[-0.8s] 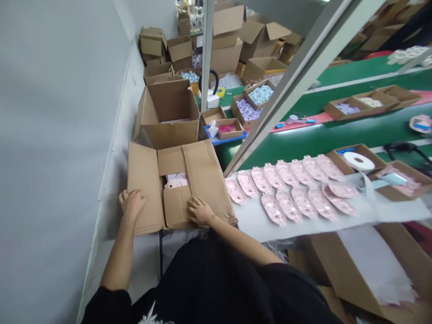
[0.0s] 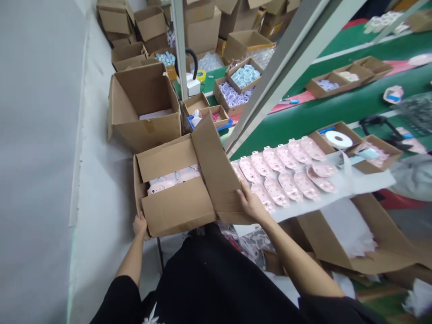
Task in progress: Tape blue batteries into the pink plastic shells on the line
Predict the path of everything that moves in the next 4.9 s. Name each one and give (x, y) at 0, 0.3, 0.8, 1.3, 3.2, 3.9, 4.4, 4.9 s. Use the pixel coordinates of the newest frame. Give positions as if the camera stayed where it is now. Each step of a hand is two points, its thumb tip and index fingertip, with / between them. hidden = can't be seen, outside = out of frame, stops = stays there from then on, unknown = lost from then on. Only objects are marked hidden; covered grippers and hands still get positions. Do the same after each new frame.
cardboard carton of pink shells: (177, 189) (174, 188) (173, 192) (172, 186) (186, 183) (180, 196) (184, 192) (175, 194)
right hand: (237, 191)/(238, 181) (230, 191)/(229, 183) (214, 195)/(213, 197) (214, 196)/(214, 199) (221, 191)/(220, 191) (217, 231)/(219, 235) (197, 228)/(199, 231) (189, 158)/(185, 155)

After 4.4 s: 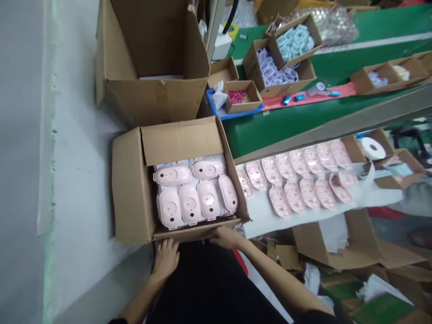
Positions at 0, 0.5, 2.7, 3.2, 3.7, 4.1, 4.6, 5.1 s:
empty cardboard box: (155, 59) (155, 59) (126, 4) outside stops
pink plastic shell: (172, 176) (172, 176) (172, 176) (172, 176) (172, 176) (159, 186) (146, 278) outside
pink plastic shell: (209, 199) (209, 199) (209, 199) (209, 199) (209, 199) (209, 199) (208, 206) (264, 269)
right hand: (209, 236)/(210, 238) (212, 147)/(205, 141) (233, 183)/(207, 173) (206, 147)/(187, 141) (227, 210)/(216, 207) (226, 213)/(217, 209) (204, 194)/(208, 183) (278, 290)/(267, 277)

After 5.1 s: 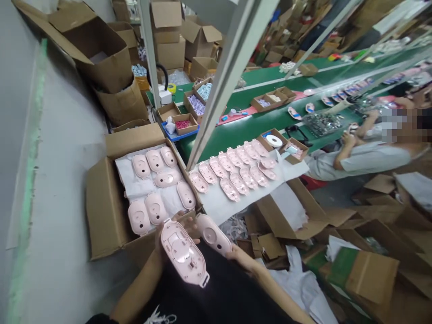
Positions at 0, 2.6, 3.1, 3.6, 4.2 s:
pink plastic shell: (184, 254) (219, 206) stops
pink plastic shell: (215, 236) (227, 196) stops
left hand: (166, 219)/(183, 213) (265, 218)/(256, 213) unknown
right hand: (225, 247)/(218, 241) (313, 172)/(307, 170) (302, 152)/(296, 147) (305, 154)/(297, 148) (310, 158)/(306, 147)

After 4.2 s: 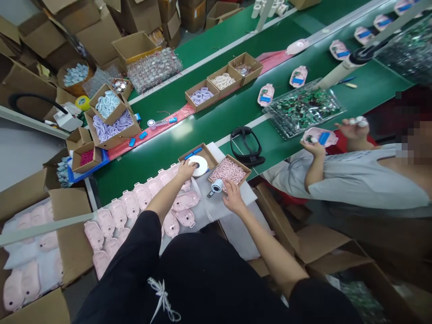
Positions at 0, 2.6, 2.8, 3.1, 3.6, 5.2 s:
white tape roll: (197, 166) (141, 247) (138, 252) (139, 257) (146, 255) (135, 248)
blue battery: hidden (171, 223) (165, 231) (157, 234) (167, 209) (208, 209)
left hand: (192, 173)/(199, 168) (135, 260)/(147, 247) (132, 262)/(146, 250) (134, 264)/(148, 255) (141, 259)/(155, 251) (144, 262)/(142, 248)
right hand: (225, 197)/(222, 180) (164, 224)/(166, 212) (157, 240)/(160, 220) (148, 244)/(150, 223) (164, 212)/(167, 202) (206, 213)/(205, 205)

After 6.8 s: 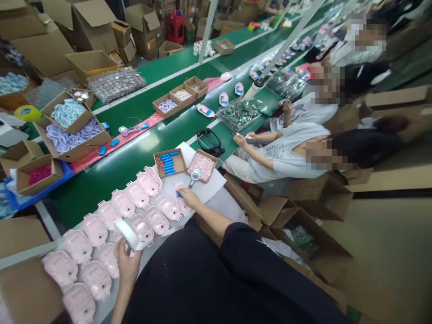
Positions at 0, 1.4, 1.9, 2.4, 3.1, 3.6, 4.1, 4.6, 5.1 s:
white tape roll: (128, 234) (137, 229) (123, 234) (113, 246) (117, 240) (122, 246) (124, 255) (127, 250) (115, 248)
pink plastic shell: (182, 200) hidden (191, 238) (137, 151) (143, 155) stops
blue battery: (180, 193) hidden (193, 227) (136, 149) (141, 152) stops
blue battery: hidden hidden hidden hidden hidden (152, 193) (109, 253) (127, 242) (160, 211)
left hand: (142, 244)/(131, 238) (146, 241)/(135, 231) (132, 242)/(127, 234) (133, 243)/(122, 242) (131, 244)/(121, 240) (125, 259)/(125, 247) (116, 275)/(127, 255) (123, 265)/(132, 249) (114, 267)/(120, 248)

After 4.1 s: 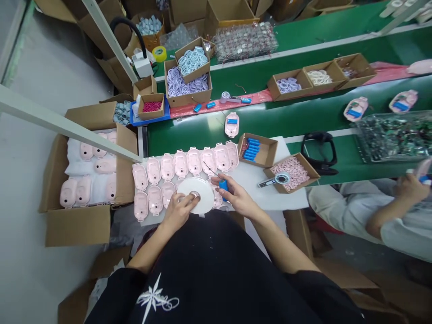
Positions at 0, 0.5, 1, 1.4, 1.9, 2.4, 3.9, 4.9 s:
white tape roll: (196, 195) (197, 193) (185, 186) (188, 187) (188, 185) (186, 187) (187, 170) (207, 189)
pink plastic shell: (225, 187) (225, 187) (225, 187) (225, 187) (230, 192) (220, 128) (227, 124) (227, 124)
blue battery: (223, 187) (219, 188) (231, 182) (225, 184) (228, 181) (219, 121) (227, 120) (227, 120)
left hand: (186, 205)/(198, 198) (190, 201)/(202, 196) (180, 198)/(189, 188) (183, 200)/(191, 190) (190, 196)/(189, 185) (192, 196)/(187, 186) (193, 182)/(188, 171) (195, 199)/(211, 190)
right hand: (217, 190)/(214, 175) (214, 188)/(213, 183) (231, 188)/(229, 181) (231, 187)/(221, 184) (232, 186)/(223, 181) (221, 126)/(216, 123) unknown

